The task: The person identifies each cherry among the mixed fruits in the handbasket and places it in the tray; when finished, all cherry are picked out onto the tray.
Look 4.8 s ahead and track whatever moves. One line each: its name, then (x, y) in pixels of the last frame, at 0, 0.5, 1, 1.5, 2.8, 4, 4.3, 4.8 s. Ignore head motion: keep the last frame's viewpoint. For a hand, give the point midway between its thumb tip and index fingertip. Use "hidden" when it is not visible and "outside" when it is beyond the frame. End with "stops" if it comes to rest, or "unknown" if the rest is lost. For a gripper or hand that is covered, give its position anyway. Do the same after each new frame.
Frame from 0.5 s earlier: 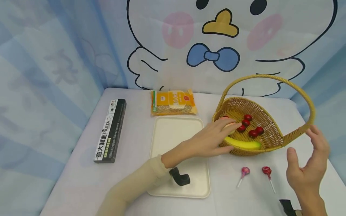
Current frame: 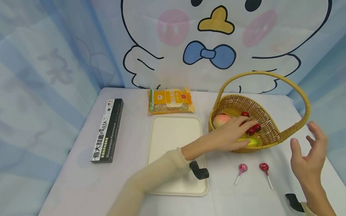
dark red cherry: (250, 131) hidden hidden hidden (257, 127) (237, 122) (224, 120) (207, 118)
left hand: (253, 131) (260, 130) (261, 131) (257, 134) (254, 130) (241, 123) (229, 121) (212, 120)
right hand: (300, 129) (291, 128) (290, 129) (289, 129) (288, 129) stops

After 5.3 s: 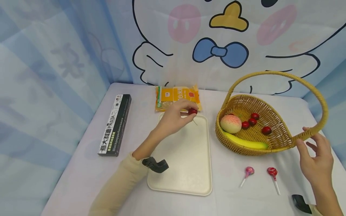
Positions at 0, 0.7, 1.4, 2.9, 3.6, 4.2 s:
dark red cherry: (192, 111) (172, 113) (170, 125) hidden (170, 126) (170, 126)
left hand: (197, 113) (177, 114) (177, 126) (203, 119) (228, 119) (261, 125)

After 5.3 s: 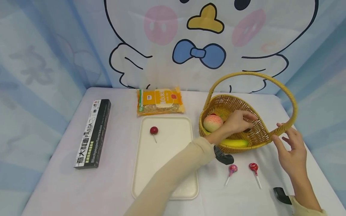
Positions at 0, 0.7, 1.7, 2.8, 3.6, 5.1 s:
dark red cherry: hidden hidden hidden (249, 124) (227, 121) (170, 125)
left hand: (254, 123) (254, 126) (251, 133) (255, 127) (232, 123) (175, 127)

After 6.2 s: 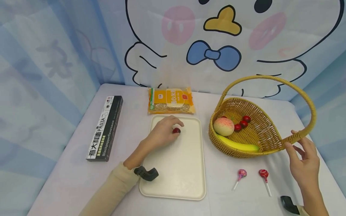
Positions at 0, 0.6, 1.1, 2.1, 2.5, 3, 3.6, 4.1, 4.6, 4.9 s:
left hand: (182, 130) (200, 127) (215, 125) (256, 124) (255, 124) (251, 126) (250, 127) (250, 128) (250, 129) (253, 129)

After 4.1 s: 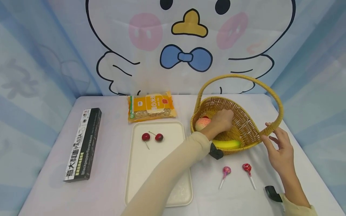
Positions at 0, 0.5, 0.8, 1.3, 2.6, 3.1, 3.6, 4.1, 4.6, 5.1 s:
dark red cherry: hidden hidden hidden (230, 118) (192, 119) (180, 125) (177, 131) (176, 132) (175, 134) (176, 135)
left hand: (230, 124) (230, 125) (232, 125) (235, 120) (198, 121) (186, 127) (182, 133) (181, 134) (180, 136) (182, 128)

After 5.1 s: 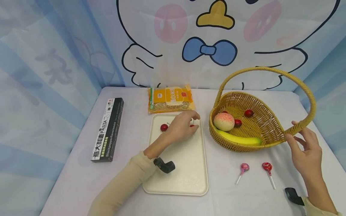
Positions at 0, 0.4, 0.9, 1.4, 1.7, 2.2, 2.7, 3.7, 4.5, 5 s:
dark red cherry: (224, 112) (224, 112) (224, 112) (224, 112) hidden hidden hidden (231, 109) (235, 111) (238, 112)
left hand: (200, 123) (212, 117) (237, 114) (249, 109) (256, 102) (259, 100) (256, 104) (250, 105) (246, 112) (242, 115)

